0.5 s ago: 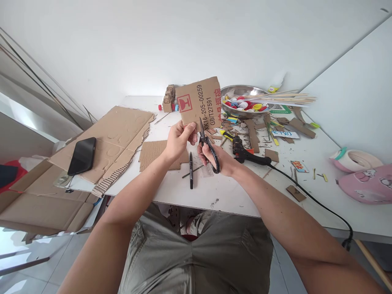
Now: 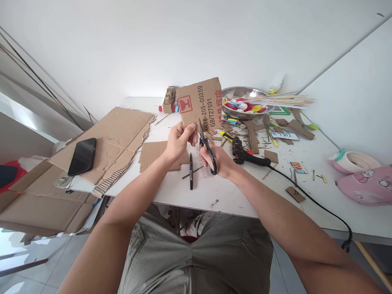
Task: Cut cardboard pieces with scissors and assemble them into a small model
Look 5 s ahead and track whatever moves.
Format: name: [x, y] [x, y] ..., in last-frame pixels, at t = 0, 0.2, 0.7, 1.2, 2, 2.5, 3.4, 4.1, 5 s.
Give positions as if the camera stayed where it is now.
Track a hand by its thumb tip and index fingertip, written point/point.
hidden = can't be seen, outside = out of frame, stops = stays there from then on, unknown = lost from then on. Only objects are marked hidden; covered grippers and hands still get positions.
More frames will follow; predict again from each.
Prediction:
printed cardboard piece: [199, 105] [198, 104] [198, 104] [196, 106] [198, 108] [194, 114] [200, 119] [196, 124] [197, 124]
left hand: [201, 118]/[187, 133] [201, 118]/[186, 133] [200, 118]/[188, 133] [192, 112]/[183, 132] [194, 114]/[186, 134] [189, 111]/[182, 125] [195, 115]/[187, 131] [192, 111]/[179, 132] [192, 112]/[182, 132]
right hand: [198, 141]/[198, 154] [196, 142]/[200, 155] [187, 142]/[205, 156] [187, 142]/[207, 159] [188, 141]/[208, 161] [185, 144]/[207, 159] [192, 141]/[208, 160] [187, 145]/[205, 165] [187, 147]/[206, 165]

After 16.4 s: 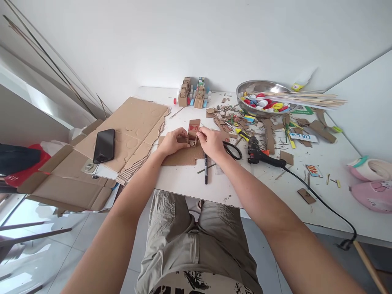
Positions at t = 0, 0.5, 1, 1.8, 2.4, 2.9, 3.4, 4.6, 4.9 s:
printed cardboard piece: [194, 129] [195, 131] [197, 131] [200, 134] [200, 118] [196, 125] stops
right hand: [194, 133]/[195, 138] [193, 134]/[194, 140] [194, 135]/[192, 136] [195, 136]/[192, 137] [198, 120]/[197, 122] [199, 124]/[197, 119] [303, 154]/[296, 156] [321, 169]/[317, 175] unknown

